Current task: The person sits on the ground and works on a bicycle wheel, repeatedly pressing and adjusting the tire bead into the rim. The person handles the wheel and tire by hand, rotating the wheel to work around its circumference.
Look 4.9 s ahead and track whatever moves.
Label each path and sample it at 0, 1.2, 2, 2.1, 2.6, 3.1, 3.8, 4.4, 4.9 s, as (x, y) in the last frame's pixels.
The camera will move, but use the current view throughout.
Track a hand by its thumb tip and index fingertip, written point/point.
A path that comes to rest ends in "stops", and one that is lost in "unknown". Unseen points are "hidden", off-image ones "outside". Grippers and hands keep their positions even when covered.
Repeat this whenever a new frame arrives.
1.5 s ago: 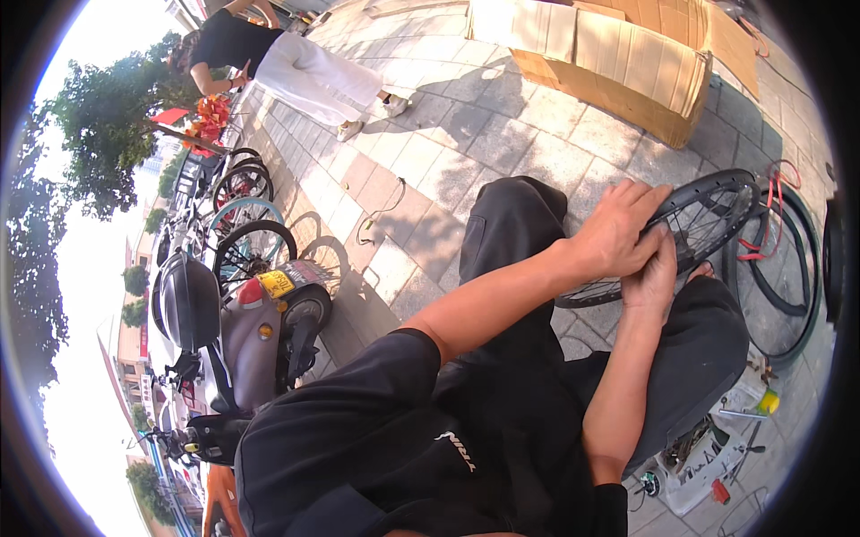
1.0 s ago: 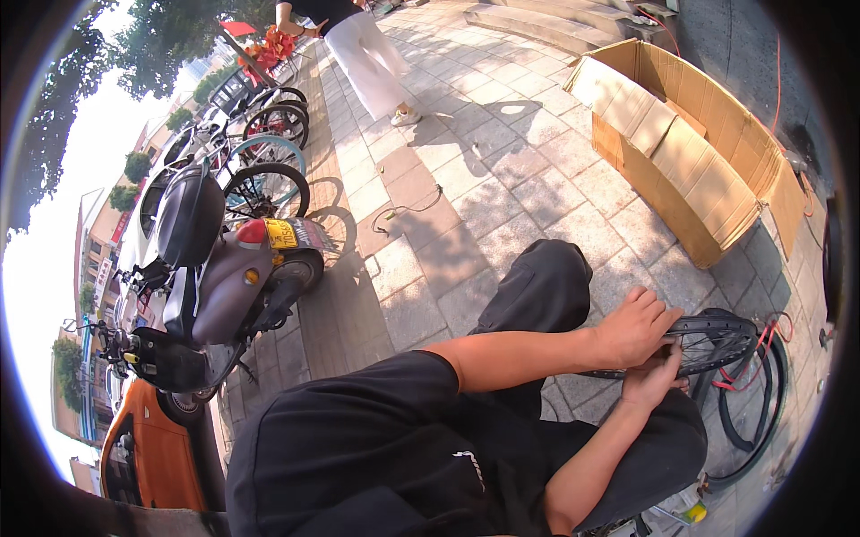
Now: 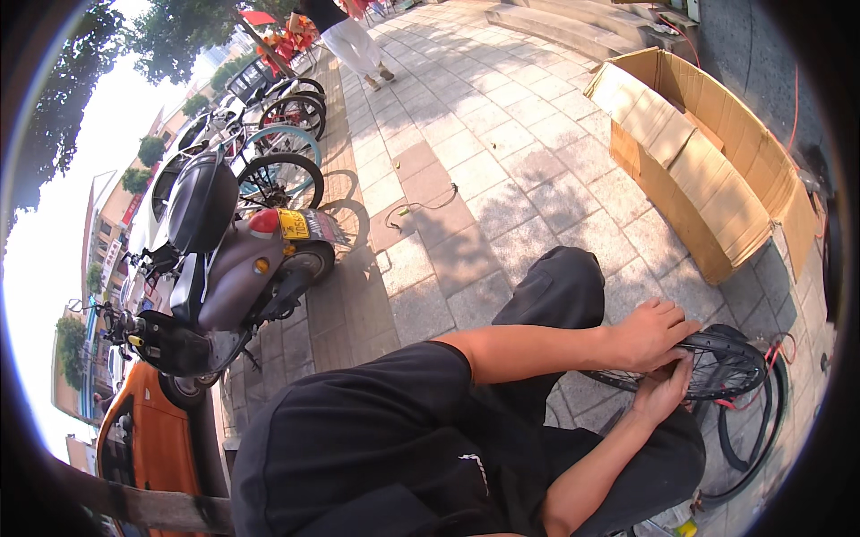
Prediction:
black spoked bicycle wheel: (692, 369) (686, 361) (681, 356) (681, 356) (682, 356) (672, 358) (648, 357) (673, 360) (669, 359)
small round black spoke wrench: hidden (686, 349) (662, 317) (662, 316) (664, 319) hidden hidden hidden hidden
left hand: (676, 355)/(695, 326) (696, 332)/(701, 322) (688, 292)/(690, 292) (687, 293)/(688, 293) (688, 294)/(687, 291) (686, 293)/(687, 289) (700, 307)/(701, 306) (715, 316)/(710, 326) (706, 318)/(702, 326)
right hand: (690, 357)/(683, 345) (692, 358)/(685, 346) (665, 324)/(666, 309) (663, 323)/(666, 309) (659, 322)/(664, 312) (670, 322)/(671, 309) (678, 339)/(673, 325) (691, 353)/(681, 346) (692, 345)/(681, 342)

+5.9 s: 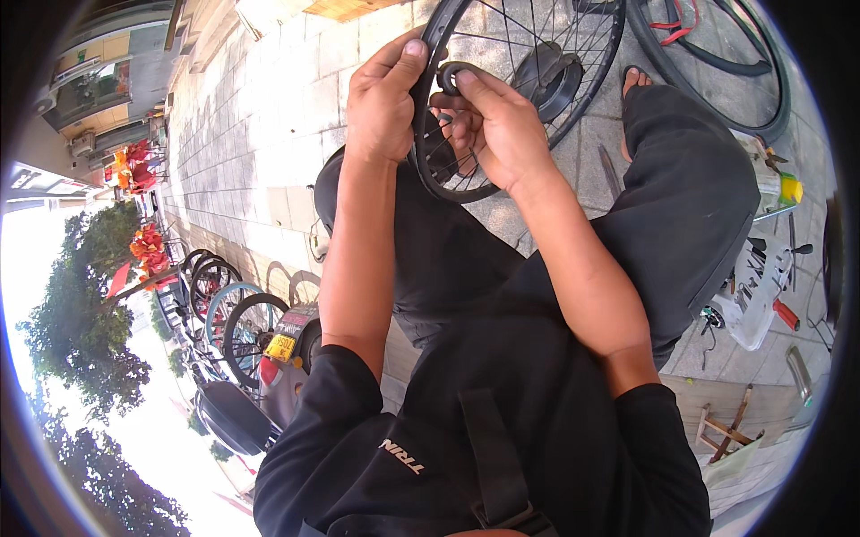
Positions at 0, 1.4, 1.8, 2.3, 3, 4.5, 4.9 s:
black spoked bicycle wheel: (531, 74) (549, 79) (543, 75) (545, 46) (533, 63) (517, 77) (543, 71)
small round black spoke wrench: (454, 78) hidden (465, 103) (497, 76) (545, 41) (458, 65) (457, 73)
left hand: (416, 44)/(428, 33) (464, 93)/(437, 60) (480, 104)/(454, 76) (524, 118)/(501, 76) (506, 111)/(486, 73) (461, 81)/(440, 73) (449, 81)/(427, 60)
right hand: (465, 76)/(447, 73) (468, 91)/(451, 106) (482, 79)/(462, 91) (541, 80)/(503, 75) (560, 38)/(542, 36) (471, 66)/(454, 69) (470, 71)/(460, 67)

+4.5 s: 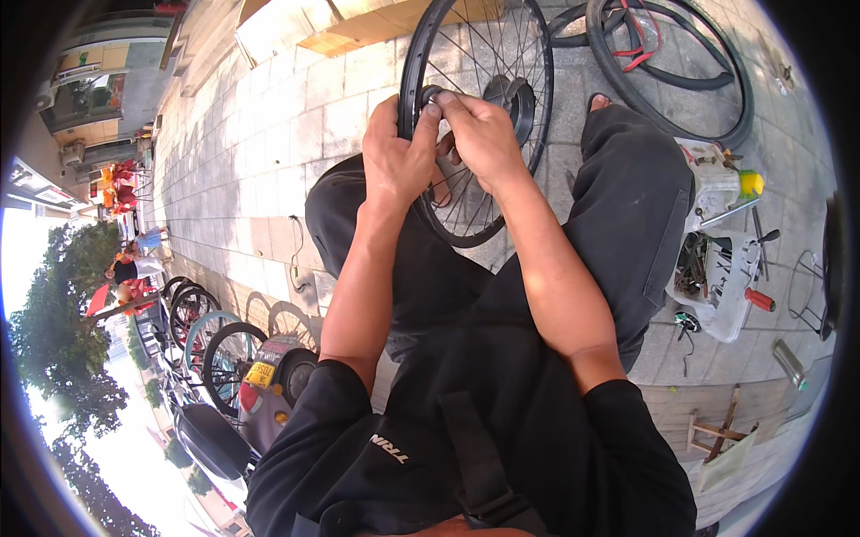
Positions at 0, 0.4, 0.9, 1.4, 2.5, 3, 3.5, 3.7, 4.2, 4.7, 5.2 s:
black spoked bicycle wheel: (484, 107) (507, 102) (515, 101) (531, 105) (526, 118) (535, 107) (546, 117) (545, 115) (543, 114) (525, 111) (533, 99)
left hand: (435, 111)/(417, 105) (424, 111)/(407, 93) (439, 101)/(419, 118) (467, 124)/(435, 139) (488, 160)/(465, 118) (506, 128)/(486, 110) (507, 153)/(488, 125) (506, 156)/(488, 122) (509, 156)/(483, 122) (500, 139)/(479, 112) (506, 134)/(488, 102)
right hand: (444, 98)/(430, 101) (443, 103)/(435, 100) (453, 101)/(440, 114) (483, 117)/(469, 138) (518, 111)/(522, 140) (538, 110)/(539, 136) (532, 114)/(537, 142) (529, 116)/(537, 141) (539, 117)/(538, 141) (530, 117)/(519, 136) (522, 102)/(527, 126)

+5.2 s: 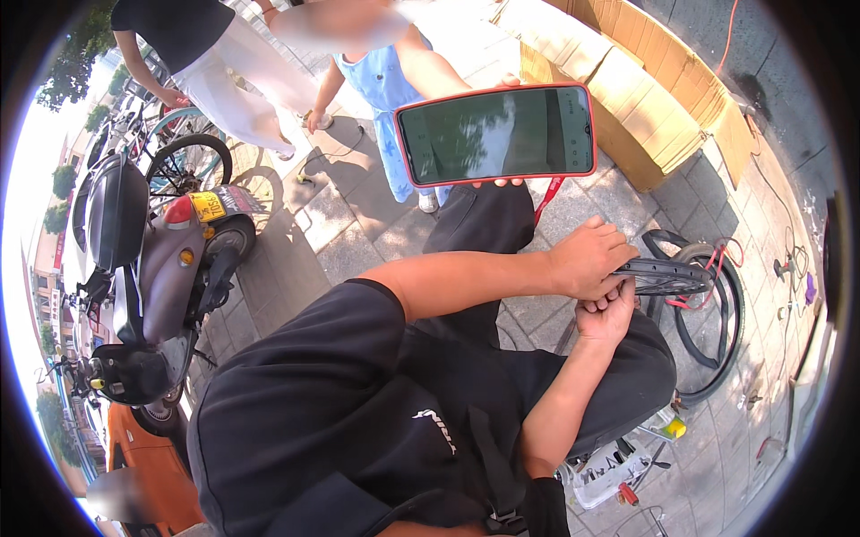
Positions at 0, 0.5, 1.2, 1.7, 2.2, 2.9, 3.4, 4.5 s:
black spoked bicycle wheel: (645, 278) (639, 284) (635, 281) (634, 275) (637, 276) (628, 264) (630, 265) (636, 279)
small round black spoke wrench: hidden hidden hidden (614, 248) (618, 243) (616, 237) (615, 228) (613, 236)
left hand: (618, 278)/(632, 256) (611, 283)/(630, 259) (616, 265)/(630, 238) (620, 246)/(625, 222) (611, 242)/(625, 219) (592, 226)/(598, 216) (594, 228)/(601, 218) (605, 238)/(607, 219)
right hand: (631, 268)/(623, 284) (628, 268)/(617, 279) (634, 258)/(619, 268) (624, 251)/(609, 247) (615, 248)/(616, 238) (622, 240)/(618, 236) (616, 234)/(621, 230) (620, 241)/(602, 243)

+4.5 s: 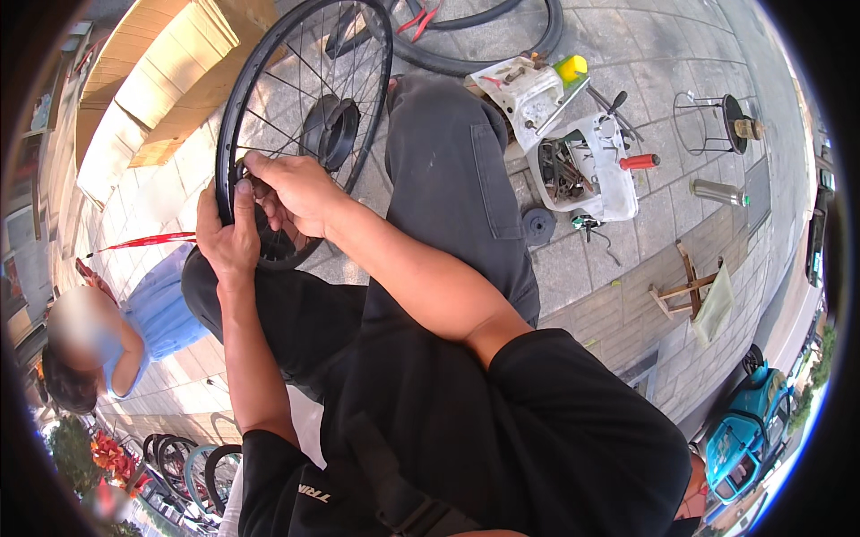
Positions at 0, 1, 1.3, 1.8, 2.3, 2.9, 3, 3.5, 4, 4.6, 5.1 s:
black spoked bicycle wheel: (312, 128) (318, 133) (312, 137) (304, 133) (303, 135) (283, 121) (282, 128) (287, 123) (274, 153) (278, 140) (278, 143)
small round black spoke wrench: (243, 172) (259, 178) (257, 174) (251, 174) (249, 173) hidden hidden hidden (261, 143) (233, 176) (233, 181)
left hand: (245, 184)/(230, 173) (247, 178)/(224, 170) (265, 186)/(233, 167) (257, 194)/(230, 171) (253, 188)/(230, 167) (273, 176)/(243, 155) (271, 173)/(245, 163) (279, 169)/(250, 154) (234, 136)/(249, 164) (184, 152)/(219, 147) (188, 158)/(220, 154)
right hand: (250, 162)/(252, 185) (256, 160)/(264, 182) (263, 153)/(261, 180) (259, 157)/(258, 182) (259, 153)/(265, 183) (284, 132)/(281, 154) (284, 133)/(280, 156) (291, 128)/(289, 145) (266, 128)/(260, 144) (240, 169)/(248, 193) (239, 181)/(233, 196)

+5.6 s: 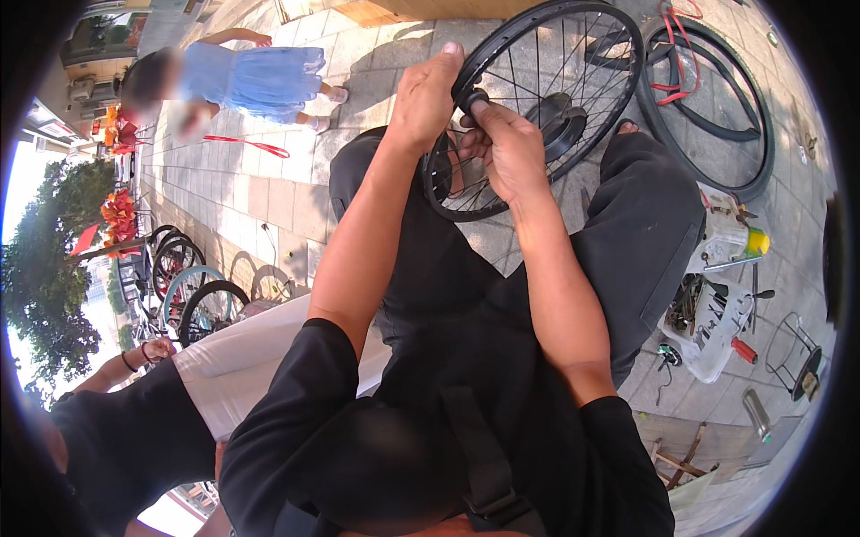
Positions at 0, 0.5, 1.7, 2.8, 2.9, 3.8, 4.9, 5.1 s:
black spoked bicycle wheel: (537, 114) (558, 117) (572, 121) (547, 113) (547, 112) (544, 114) (555, 116) (564, 120)
small round black spoke wrench: (474, 101) (493, 109) hidden (481, 116) (480, 115) (470, 119) (482, 113) (489, 113)
left hand: (453, 46)/(469, 86) (496, 75)/(493, 75) (517, 120)/(498, 75) (458, 69)/(467, 57) (458, 69)/(466, 56) (459, 73)/(465, 56) (471, 71)/(480, 53) (481, 73)/(491, 57)
right hand: (480, 105)/(466, 108) (499, 96)/(487, 114) (539, 93)/(509, 105) (492, 120)/(479, 133) (490, 120)/(478, 135) (486, 119)/(473, 122) (504, 111)/(477, 117) (514, 114)/(482, 128)

